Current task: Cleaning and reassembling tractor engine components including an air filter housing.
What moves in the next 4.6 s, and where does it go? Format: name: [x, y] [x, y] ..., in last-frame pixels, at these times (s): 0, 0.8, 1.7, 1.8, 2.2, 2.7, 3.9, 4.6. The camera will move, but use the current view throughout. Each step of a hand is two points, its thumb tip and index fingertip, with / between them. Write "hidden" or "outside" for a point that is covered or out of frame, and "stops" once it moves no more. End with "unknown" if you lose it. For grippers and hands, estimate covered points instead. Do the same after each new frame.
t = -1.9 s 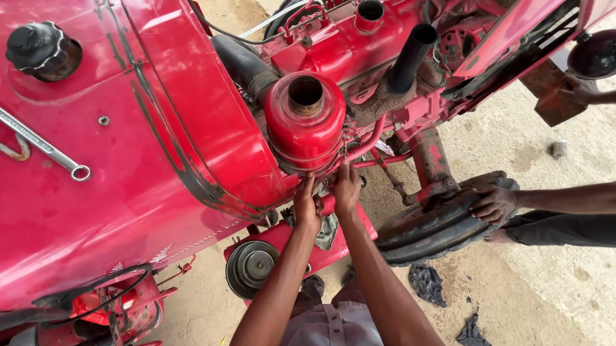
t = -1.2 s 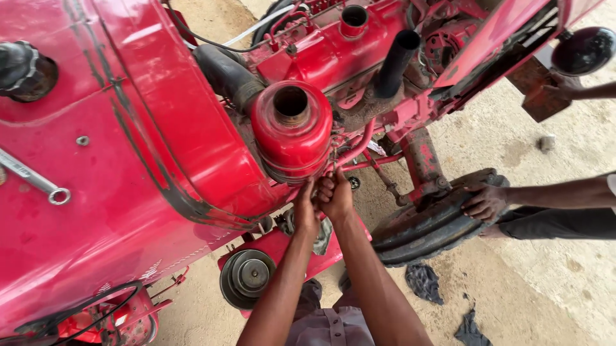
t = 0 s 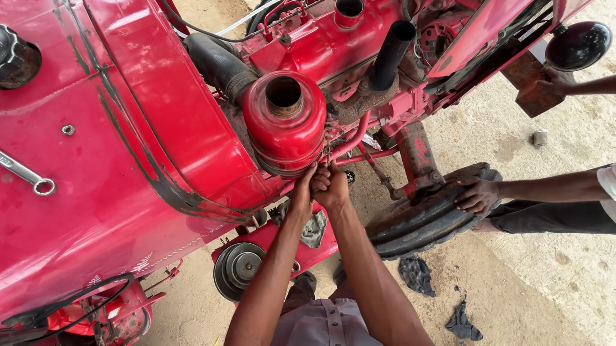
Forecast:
small spanner: [328, 157] [330, 155] [329, 155] [331, 154] [330, 152] [328, 156] [323, 196] [306, 192]
left hand: [313, 163]/[323, 168] [314, 164]/[328, 169] [313, 164]/[325, 171] [314, 166]/[324, 173] [316, 164]/[323, 175] [313, 165]/[322, 176] [291, 181]/[305, 186] [285, 182]/[294, 185]
right hand: [332, 159]/[328, 166] [337, 158]/[327, 168] [334, 158]/[325, 170] [336, 158]/[326, 167] [335, 157]/[325, 166] [326, 159]/[323, 168] [312, 166]/[309, 169] [292, 173]/[287, 174]

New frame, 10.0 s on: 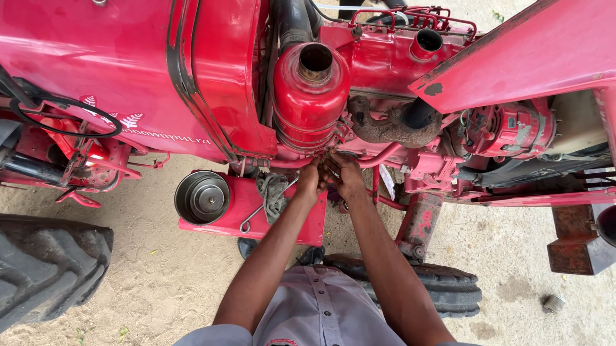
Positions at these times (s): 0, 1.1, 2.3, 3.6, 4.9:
grey-green rag: [273, 195] [273, 195] [273, 195] [273, 195] [298, 176]
small spanner: [330, 170] [330, 174] outside hidden hidden
left hand: [316, 156]/[324, 169] [315, 165]/[321, 175] outside outside/[3, 10] [290, 182]/[291, 160]
right hand: [334, 151]/[332, 154] [337, 154]/[333, 157] outside [258, 117]/[235, 106] [296, 204]/[288, 182]

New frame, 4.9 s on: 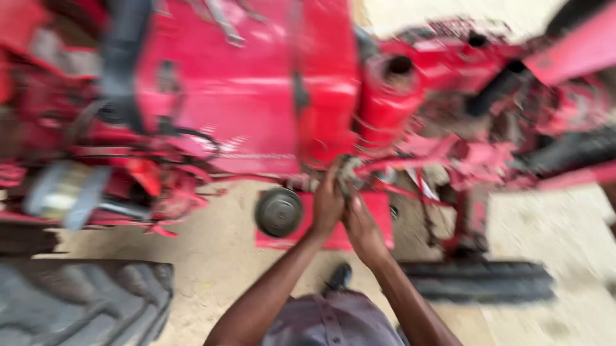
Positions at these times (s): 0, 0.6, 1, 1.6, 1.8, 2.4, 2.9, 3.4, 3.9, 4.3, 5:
grey-green rag: [348, 176] [257, 173] [296, 206] outside outside outside outside outside [450, 319] [455, 322] [455, 317]
round spoked metal filter element: hidden hidden hidden outside outside outside outside outside outside [589, 343] [562, 333]
left hand: [345, 181]/[343, 161] [247, 168]/[252, 149] [297, 204]/[301, 191] outside/[427, 345] outside outside outside outside [451, 315]/[461, 306] [453, 321]/[461, 309] [456, 322]/[464, 311]
right hand: [358, 197]/[343, 181] [264, 199]/[265, 175] [298, 236]/[309, 212] outside outside outside outside outside outside outside outside/[569, 343]

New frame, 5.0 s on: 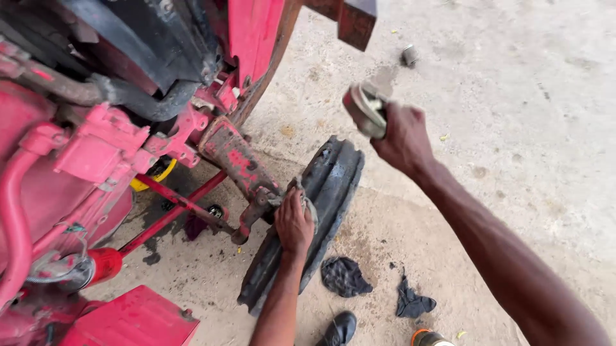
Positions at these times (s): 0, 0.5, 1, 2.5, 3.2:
grey-green rag: [304, 200] [304, 188] [301, 187] [297, 228] [266, 197]
round spoked metal filter element: [368, 111] [386, 68] [411, 99] [343, 166] [403, 114]
left hand: [307, 203]/[301, 188] [315, 206]/[310, 190] [309, 204]/[304, 189] [274, 217]/[280, 208] [246, 182]/[255, 178]
right hand: [377, 128]/[378, 114] [377, 108]/[385, 89] [396, 141]/[409, 120] [351, 191]/[357, 176] [372, 162]/[399, 136]

